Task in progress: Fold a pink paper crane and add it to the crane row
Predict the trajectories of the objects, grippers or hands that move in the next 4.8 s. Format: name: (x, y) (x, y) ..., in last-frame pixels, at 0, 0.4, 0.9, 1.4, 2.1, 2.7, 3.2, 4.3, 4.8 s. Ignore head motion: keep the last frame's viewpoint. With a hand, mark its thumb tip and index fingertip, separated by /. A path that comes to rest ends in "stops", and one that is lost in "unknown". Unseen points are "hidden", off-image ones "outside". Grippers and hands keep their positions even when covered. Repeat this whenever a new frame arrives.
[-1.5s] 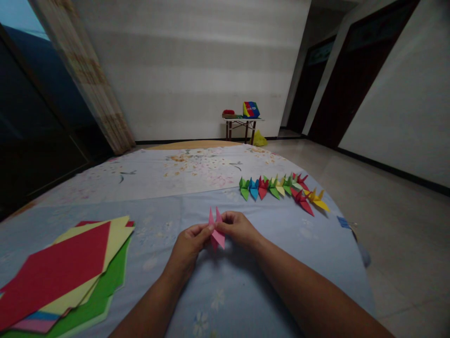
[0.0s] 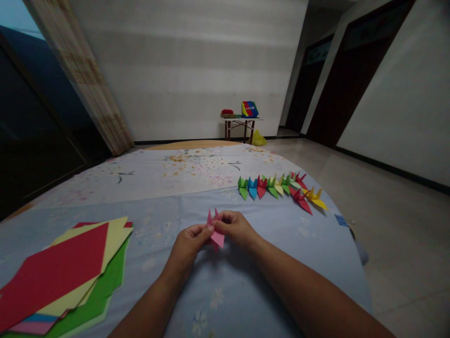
pink paper crane: (215, 233) (216, 233) (214, 234) (215, 234) (213, 230) (211, 225) (210, 227) (210, 244) (209, 245)
left hand: (215, 227)/(218, 229) (215, 228)/(217, 228) (215, 227)/(216, 226) (217, 230)/(218, 229) (215, 228)/(213, 226) (209, 223)/(211, 222) (211, 225)/(211, 225) (217, 228)/(220, 233) (218, 231)/(218, 235)
right hand: (211, 223)/(213, 226) (212, 223)/(214, 226) (212, 223)/(215, 225) (212, 225)/(213, 229) (213, 220)/(211, 217) (212, 225)/(216, 226) stops

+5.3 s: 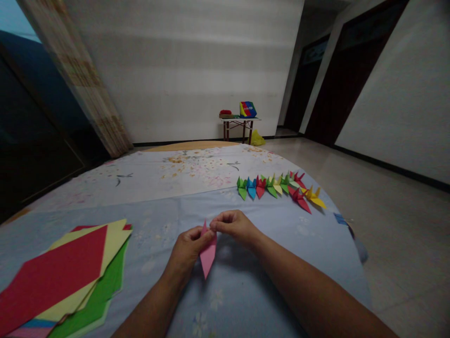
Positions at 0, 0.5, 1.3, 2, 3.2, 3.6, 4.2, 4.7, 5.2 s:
pink paper crane: (208, 247) (208, 247) (211, 244) (209, 238) (206, 238) (209, 240) (207, 241) (207, 246) (211, 247)

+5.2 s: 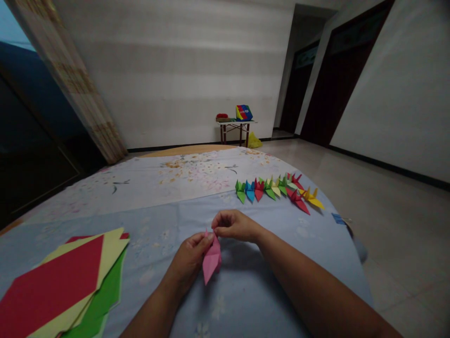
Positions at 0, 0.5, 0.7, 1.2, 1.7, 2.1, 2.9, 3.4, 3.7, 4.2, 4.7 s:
left hand: (218, 234)/(219, 246) (216, 236)/(219, 244) (214, 233)/(217, 238) (212, 230)/(214, 234) (209, 231)/(212, 230) (209, 230)/(212, 231) stops

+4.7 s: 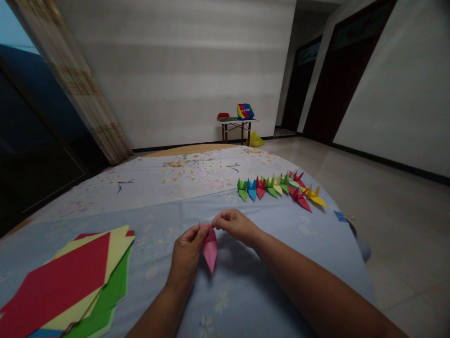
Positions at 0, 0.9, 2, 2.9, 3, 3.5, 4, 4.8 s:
pink paper crane: (210, 245) (209, 247) (206, 248) (208, 247) (209, 246) (208, 241) (210, 231) (217, 231)
left hand: (209, 226)/(211, 227) (208, 227)/(210, 227) (209, 226)/(209, 229) (205, 226)/(205, 223) (204, 225)/(204, 223) (195, 221)/(201, 217) (201, 222)/(204, 221) (218, 233)/(209, 225)
right hand: (213, 222)/(215, 230) (213, 228)/(211, 229) (211, 226)/(212, 233) (210, 231)/(214, 236) (208, 235)/(213, 239) (208, 232)/(214, 238) (215, 223)/(216, 228) (219, 219)/(221, 229)

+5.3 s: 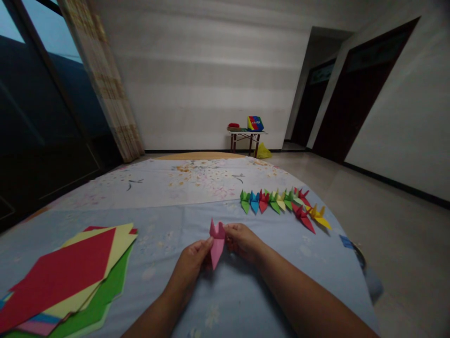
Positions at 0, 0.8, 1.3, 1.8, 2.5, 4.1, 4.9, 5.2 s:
pink paper crane: (217, 240) (219, 241) (220, 241) (220, 240) (219, 241) (216, 236) (213, 236) (216, 226)
left hand: (217, 240)/(218, 253) (219, 242)/(221, 254) (221, 244)/(223, 256) (221, 243)/(223, 255) (222, 245)/(224, 248) (210, 236)/(215, 241) (212, 237)/(213, 240) (210, 236)/(213, 246)
right hand: (220, 228)/(224, 237) (220, 227)/(224, 238) (222, 226)/(227, 235) (222, 225)/(228, 234) (222, 225)/(228, 233) (223, 224)/(227, 234) (217, 230)/(217, 230) (223, 221)/(222, 220)

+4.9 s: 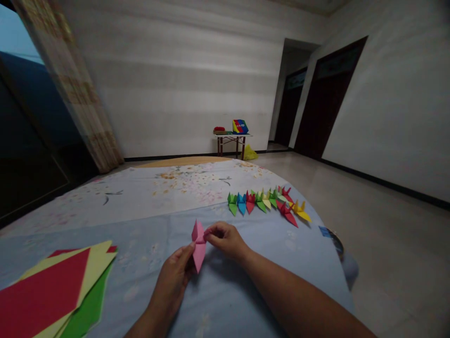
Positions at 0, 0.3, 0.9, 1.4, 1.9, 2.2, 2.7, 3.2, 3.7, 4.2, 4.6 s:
pink paper crane: (199, 243) (202, 232) (270, 216) (279, 215) stops
left hand: (199, 244)/(201, 248) (197, 243)/(201, 254) (208, 250)/(210, 261) (209, 252)/(209, 262) (208, 253)/(210, 261) (208, 253)/(209, 260) (209, 253)/(210, 259) (211, 254)/(212, 259) (210, 255)/(212, 259) (211, 260)/(218, 272) (216, 264)/(217, 269)
right hand: (205, 237)/(205, 236) (211, 226)/(209, 226) (273, 212)/(270, 212) (283, 211)/(279, 212) (282, 210)/(278, 209) (283, 210)/(279, 209) (284, 218)/(281, 219) (279, 223)/(279, 223) (256, 220)/(255, 221) (219, 247)/(217, 252) (218, 251)/(216, 255)

